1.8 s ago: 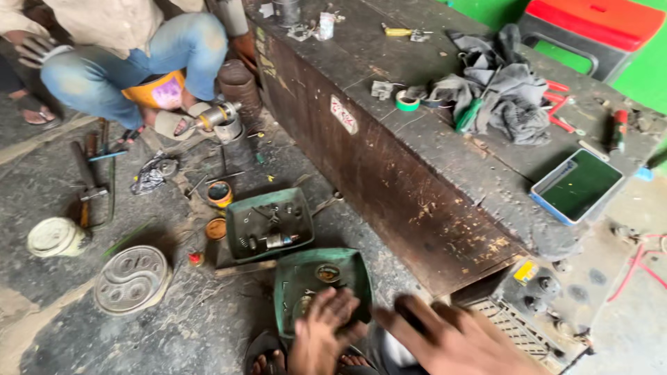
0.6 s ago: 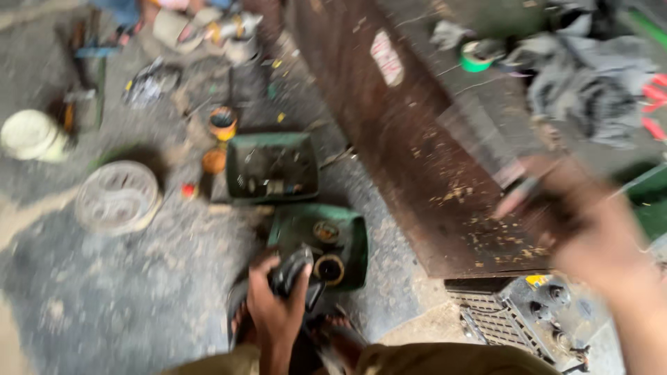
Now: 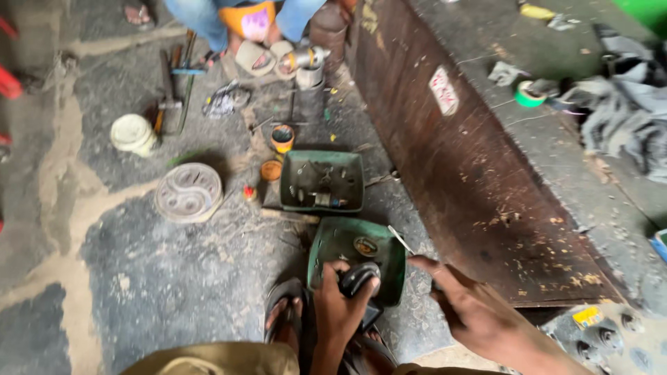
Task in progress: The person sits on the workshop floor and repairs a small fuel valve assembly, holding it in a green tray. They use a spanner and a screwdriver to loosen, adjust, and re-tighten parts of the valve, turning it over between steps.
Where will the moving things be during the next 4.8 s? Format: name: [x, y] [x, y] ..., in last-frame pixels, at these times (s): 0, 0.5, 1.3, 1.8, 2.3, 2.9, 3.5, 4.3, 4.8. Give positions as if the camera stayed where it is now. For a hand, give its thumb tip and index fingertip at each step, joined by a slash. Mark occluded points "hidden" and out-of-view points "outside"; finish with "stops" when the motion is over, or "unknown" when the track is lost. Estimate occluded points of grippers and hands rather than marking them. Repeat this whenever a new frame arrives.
round black valve assembly with bracket: [360, 280] [426, 311] [433, 319] [441, 280] [411, 248] [373, 263] [363, 268] [330, 292] [338, 295]
green-handled screwdriver: [416, 257] [415, 247] [429, 268] [455, 248] [435, 214] [406, 262] [388, 253] [340, 254] [340, 253]
small silver spanner: [354, 263] [354, 263] [354, 263] hidden hidden [321, 288] [325, 302] [298, 295] [303, 291]
left hand: [375, 279]/[349, 269] [439, 315]/[418, 286] [450, 337]/[427, 300] [361, 250]/[345, 253] [355, 226]/[353, 239] [329, 283]/[328, 264] [323, 297]/[329, 269] [295, 301]/[284, 290] [302, 296]/[291, 280]
right hand: [451, 312]/[414, 257] [433, 287]/[409, 260] [446, 341]/[421, 293] [451, 296]/[457, 261] [420, 259]/[431, 220] [395, 279]/[386, 246] [382, 283]/[382, 255] [345, 300]/[347, 266] [348, 299]/[350, 265]

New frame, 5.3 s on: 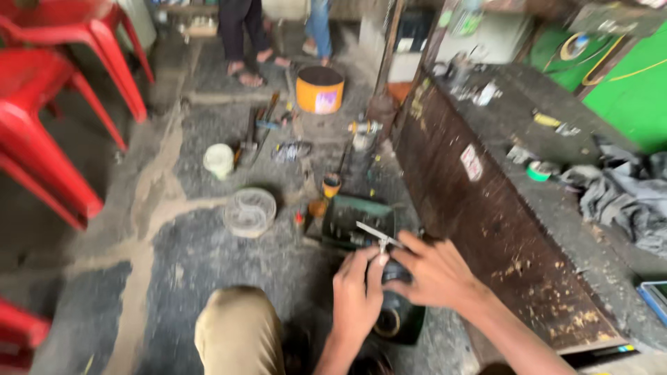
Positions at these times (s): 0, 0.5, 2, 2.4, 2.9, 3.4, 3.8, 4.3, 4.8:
round black valve assembly with bracket: [393, 272] [387, 280] [369, 302] [369, 303] [370, 308] [364, 302] [365, 299] [363, 297] [362, 294]
green-handled screwdriver: [394, 242] [400, 248] [398, 334] [398, 338] [399, 342] [390, 345] [392, 341] [389, 337] [386, 326]
small silver spanner: [381, 250] [396, 252] [370, 271] [373, 273] [375, 279] [363, 277] [358, 281] [348, 279] [344, 277]
left hand: [379, 257]/[377, 251] [391, 279]/[385, 260] [382, 305]/[367, 279] [382, 306]/[368, 281] [374, 301]/[369, 286] [359, 291]/[360, 288] [360, 287]/[362, 291] [355, 289]/[360, 291] [351, 284]/[357, 284]
right hand: [392, 287]/[397, 257] [392, 293]/[391, 267] [402, 344]/[396, 324] [400, 346]/[396, 331] [401, 348]/[395, 337] [390, 352]/[382, 338] [392, 349]/[389, 335] [392, 349]/[385, 324] [391, 349]/[385, 319]

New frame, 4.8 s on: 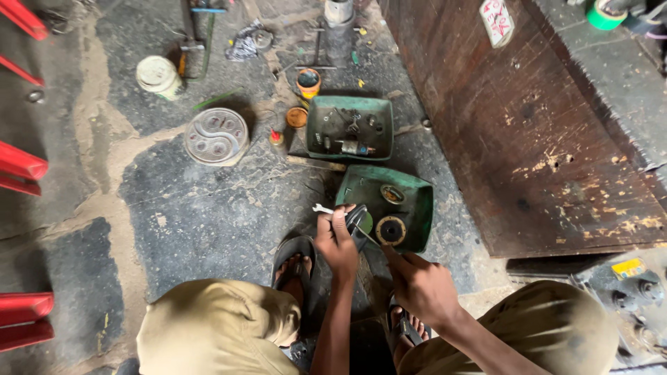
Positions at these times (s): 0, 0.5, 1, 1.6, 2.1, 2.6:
round black valve assembly with bracket: [355, 219] [414, 254] [368, 282] [371, 286] [368, 287] [366, 289]
green-handled screwdriver: [386, 250] [443, 302] [397, 317] [414, 332] stops
small silver spanner: [327, 210] [381, 249] [337, 269] [346, 264] [349, 258] [338, 269]
left hand: [340, 211]/[348, 209] [395, 241]/[400, 241] [349, 264]/[351, 251] [357, 267]/[357, 267] [357, 268]/[353, 271] [354, 268]/[348, 275]
right hand: [393, 273]/[384, 243] [449, 328]/[448, 296] [408, 350]/[405, 314] [425, 366]/[413, 317] [432, 366]/[415, 326] [421, 350]/[407, 343]

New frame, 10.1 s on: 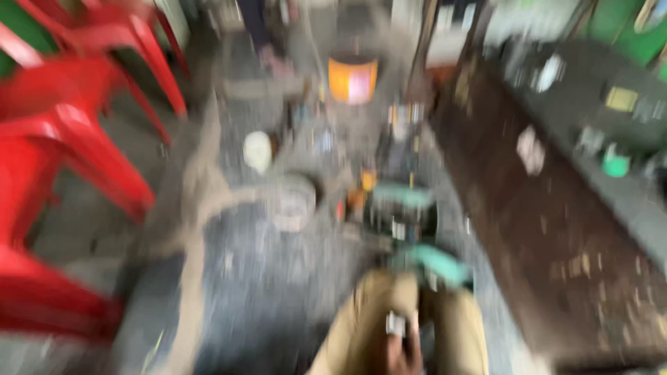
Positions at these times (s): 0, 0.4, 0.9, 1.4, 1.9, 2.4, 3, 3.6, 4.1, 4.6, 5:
small silver spanner: [396, 325] [400, 337] [399, 335] [398, 339] [393, 342] [395, 344] [393, 342] [392, 342] [388, 339] stops
left hand: [403, 319]/[400, 328] [418, 336]/[414, 342] [417, 331]/[413, 343] [417, 335]/[414, 341] [409, 336]/[415, 337] [410, 338]/[415, 338] [410, 338]/[414, 339] [410, 337]/[414, 339] stops

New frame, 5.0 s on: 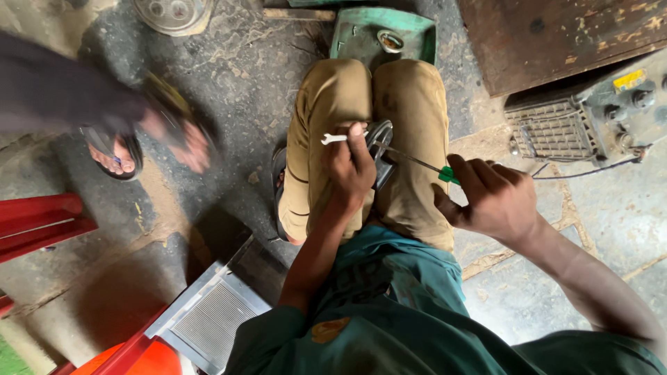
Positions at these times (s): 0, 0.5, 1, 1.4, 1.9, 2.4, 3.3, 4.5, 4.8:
right hand: [440, 184]/[450, 166] [441, 182]/[453, 163] [450, 180]/[453, 172] [463, 179]/[455, 174] [456, 187]/[447, 170] [456, 181]/[452, 168] [451, 177]/[459, 164] [443, 191]/[447, 168] [450, 183]/[453, 164]

